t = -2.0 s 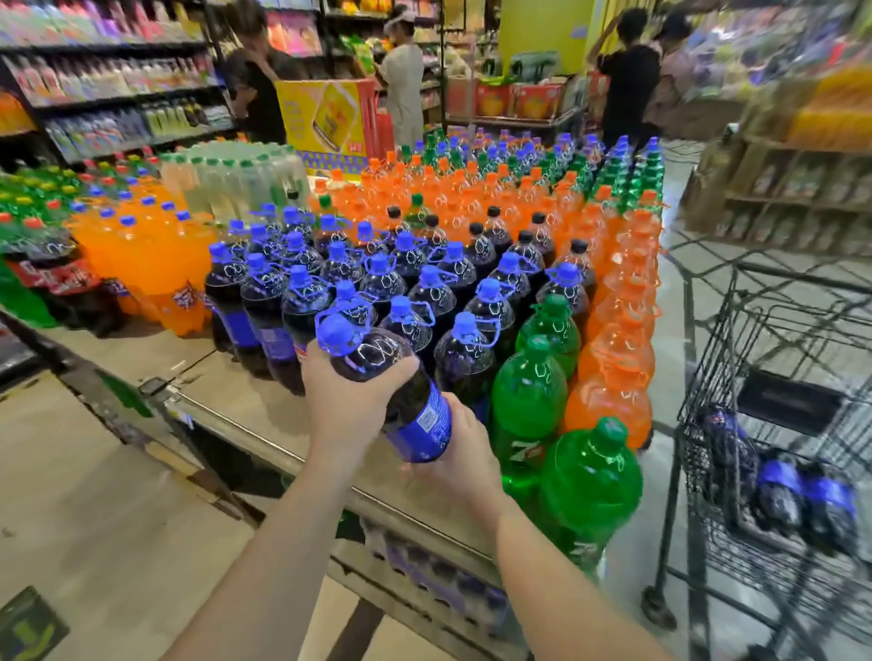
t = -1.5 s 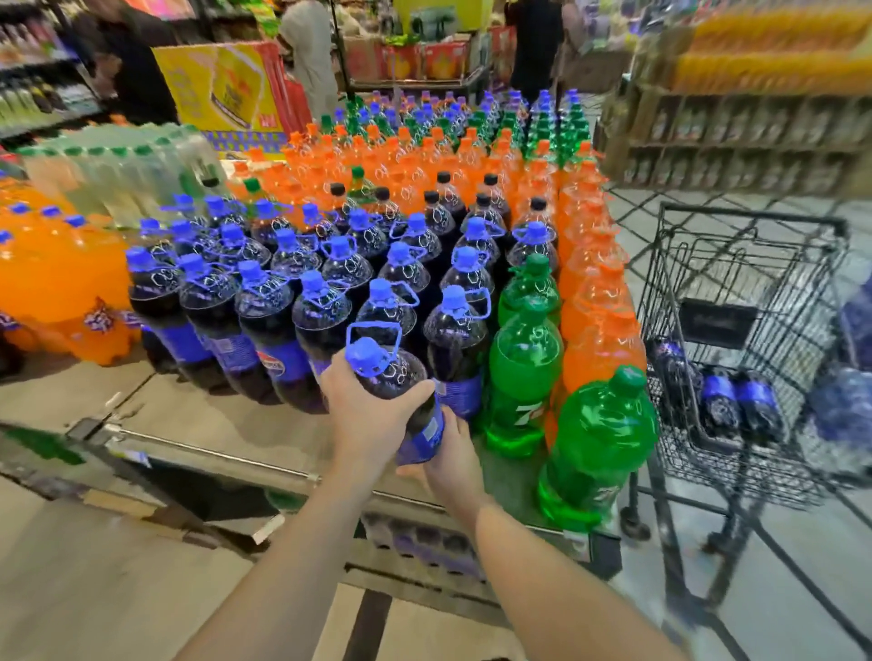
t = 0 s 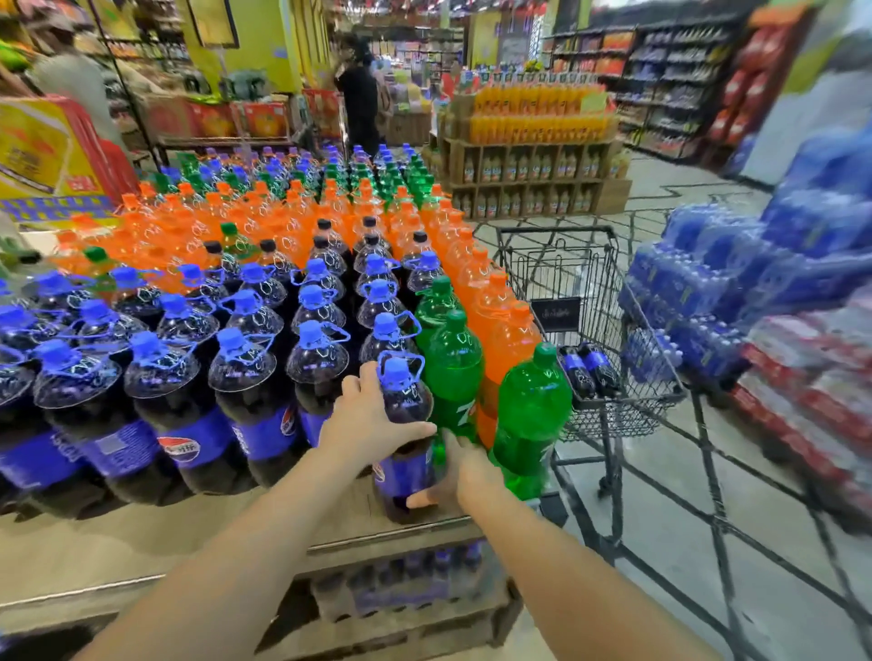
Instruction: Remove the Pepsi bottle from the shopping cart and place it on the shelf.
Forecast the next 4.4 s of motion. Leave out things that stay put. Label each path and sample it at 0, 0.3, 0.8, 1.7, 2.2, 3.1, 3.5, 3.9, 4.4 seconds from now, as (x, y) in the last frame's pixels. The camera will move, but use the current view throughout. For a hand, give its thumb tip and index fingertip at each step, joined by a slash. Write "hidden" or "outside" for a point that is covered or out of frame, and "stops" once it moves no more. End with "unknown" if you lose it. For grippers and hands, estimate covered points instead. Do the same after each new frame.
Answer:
left hand: (439, 427)/(375, 368) (426, 439)/(401, 345) (550, 430)/(534, 329) (706, 376)/(667, 319) (657, 310)/(625, 280) (582, 302)/(561, 288) (562, 326)/(543, 317) (549, 338)/(522, 332) (544, 341)/(511, 338)
right hand: (404, 502)/(443, 426) (441, 493)/(486, 408) (587, 481)/(640, 393) (744, 411)/(751, 346) (695, 338)/(701, 296) (615, 322)/(605, 304) (591, 337)/(584, 322) (547, 339)/(552, 354) (533, 350)/(546, 361)

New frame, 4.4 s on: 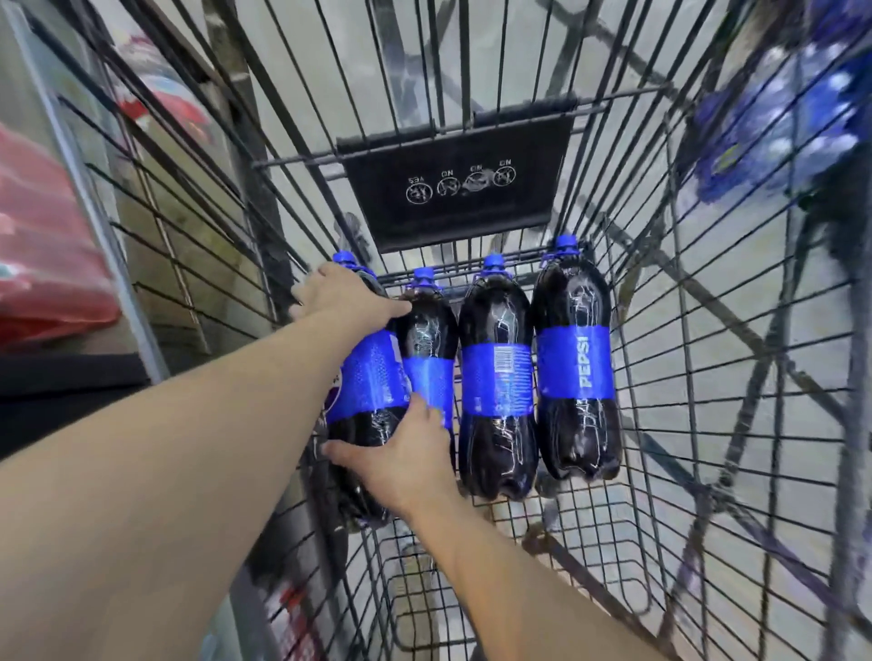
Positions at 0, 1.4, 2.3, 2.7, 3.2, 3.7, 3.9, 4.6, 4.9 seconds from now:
large Pepsi bottle with blue label: (365, 382) (490, 462) hidden hidden hidden hidden hidden hidden hidden
left hand: (416, 298)/(318, 273) (477, 326)/(368, 346) unknown
right hand: (320, 447)/(402, 403) (533, 657)/(611, 465) unknown

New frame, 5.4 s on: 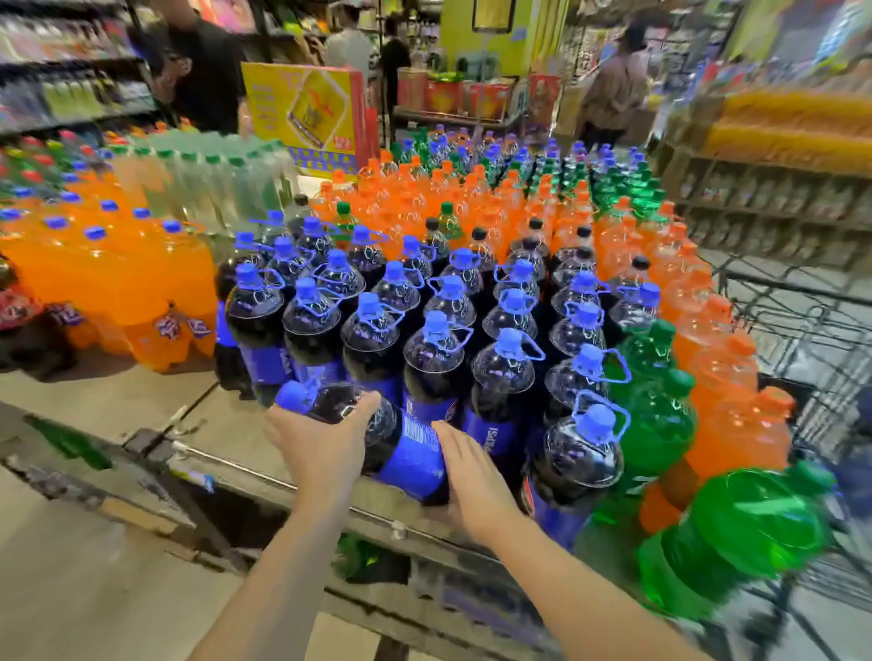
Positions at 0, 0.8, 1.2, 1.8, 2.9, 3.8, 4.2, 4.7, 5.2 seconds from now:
large Pepsi bottle with blue label: (381, 439) (423, 442) (476, 452) (458, 471) (531, 462) hidden hidden hidden hidden
left hand: (374, 394)/(302, 396) (428, 453)/(398, 403) (498, 464)/(490, 382) (496, 470)/(491, 384) outside outside outside outside/(861, 390) (825, 426)/(789, 404)
right hand: (432, 500)/(436, 421) (433, 515)/(474, 469) (473, 479)/(473, 464) (451, 529)/(515, 510) outside outside outside outside (871, 455)/outside

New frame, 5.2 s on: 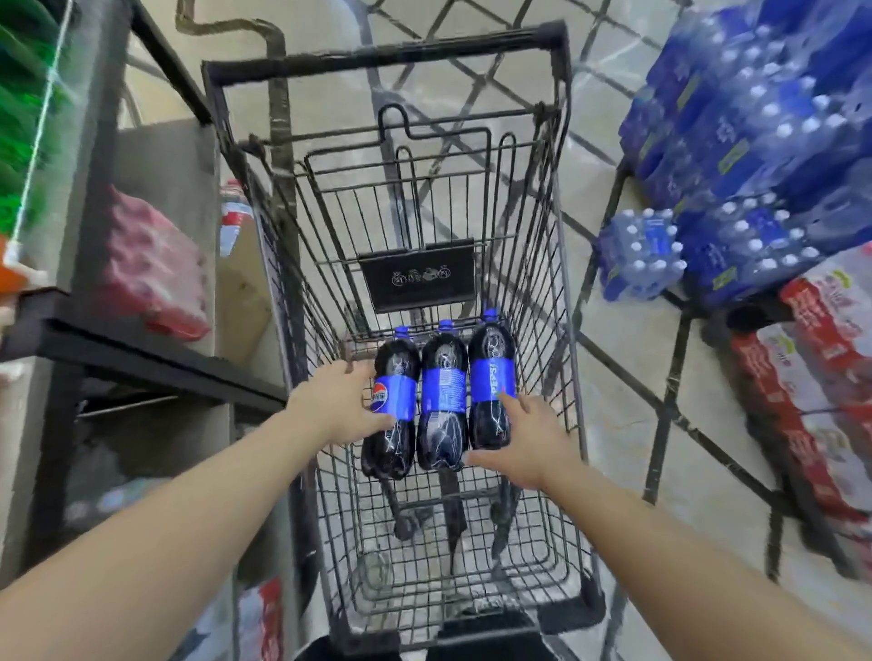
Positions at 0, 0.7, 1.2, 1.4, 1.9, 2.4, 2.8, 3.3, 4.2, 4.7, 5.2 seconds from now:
large Pepsi bottle with blue label: (394, 406) (393, 398) (375, 407) (376, 408) (374, 395) (411, 362) (434, 371) (384, 539) hidden hidden hidden
left hand: (398, 416)/(372, 362) (412, 362)/(372, 345) (396, 366)/(357, 356) (409, 355)/(375, 362) (406, 343)/(369, 345) (414, 295)/(387, 304) (421, 290)/(368, 304) (281, 541)/(241, 471) unknown
right hand: (460, 453)/(500, 387) (375, 433)/(411, 413) (352, 430)/(405, 414) (345, 430)/(395, 420) (350, 426)/(391, 407) (406, 418)/(442, 366) (467, 455)/(490, 357) (465, 642)/(495, 466) unknown

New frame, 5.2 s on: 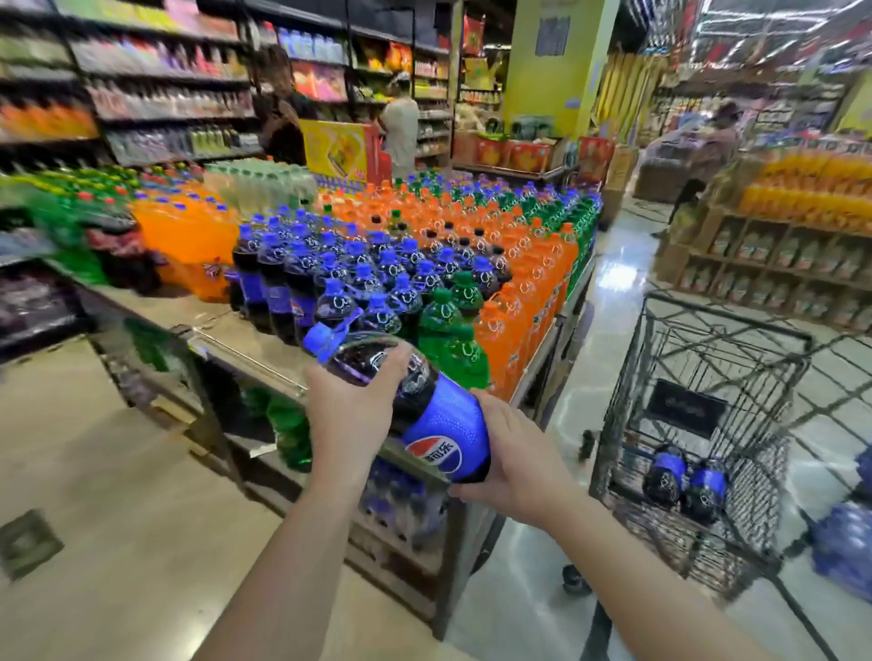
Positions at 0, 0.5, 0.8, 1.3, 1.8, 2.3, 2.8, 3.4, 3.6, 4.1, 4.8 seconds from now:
large Pepsi bottle with blue label: (417, 406) (169, 403) (141, 367) (204, 306) (253, 299) (278, 311) (294, 309) (310, 322) (310, 324) (282, 311) (258, 307)
left hand: (402, 348)/(348, 356) (124, 342)/(69, 354) (96, 316)/(49, 333) (188, 268)/(161, 275) (248, 274)/(227, 272) (275, 294)/(266, 285) (296, 304)/(296, 280) (313, 317)/(320, 289) (311, 318)/(318, 291) (306, 311)/(316, 286) (284, 313)/(329, 276)
right hand: (447, 490)/(469, 389) (219, 478)/(238, 381) (182, 431)/(193, 351) (220, 344)/(238, 307) (266, 342)/(292, 309) (278, 345)/(314, 327) (286, 339)/(303, 327) (295, 352)/(317, 345) (295, 362)/(328, 346) (280, 341)/(318, 345) (275, 362)/(345, 368)

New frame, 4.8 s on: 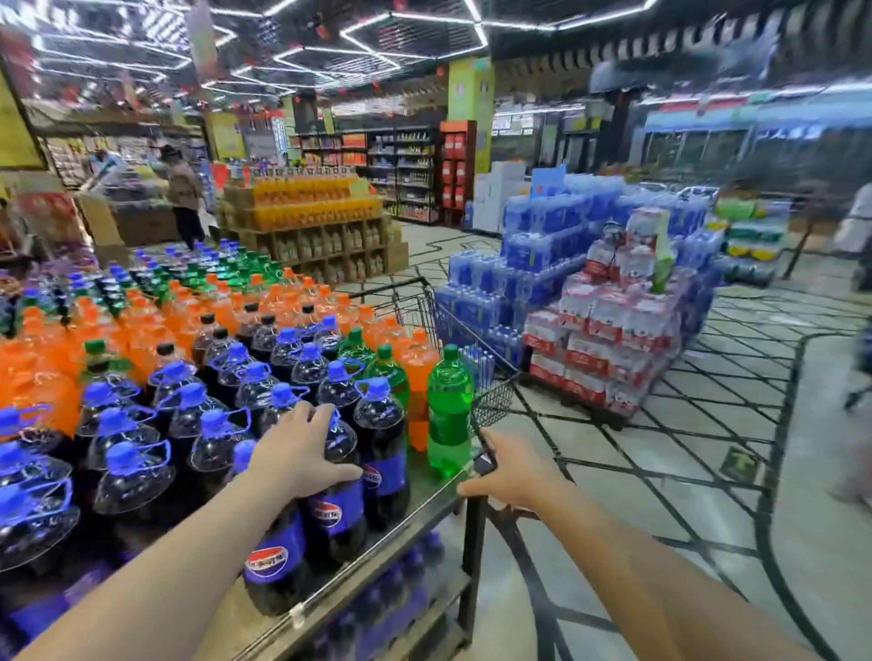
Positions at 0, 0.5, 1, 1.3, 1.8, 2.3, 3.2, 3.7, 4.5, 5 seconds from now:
large Pepsi bottle with blue label: hidden (440, 392) (440, 392) (440, 392) (440, 392) (440, 392) (440, 392) (432, 393) (423, 404) (427, 380)
left hand: (367, 469)/(331, 404) (530, 391)/(497, 346) (553, 354)/(519, 324) (537, 325)/(511, 303) (496, 312)/(475, 297) (466, 321)/(443, 316) (432, 366)/(418, 366) (423, 378)/(403, 392) (417, 382)/(403, 403) (421, 356)/(406, 375)
right hand: (450, 492)/(476, 432) (553, 410)/(566, 369) (584, 365)/(590, 338) (566, 337)/(571, 316) (519, 318)/(522, 301) (487, 329)/(484, 319) (447, 373)/(455, 371) (435, 401)/(442, 390) (431, 404)/(436, 397) (442, 383)/(441, 373)

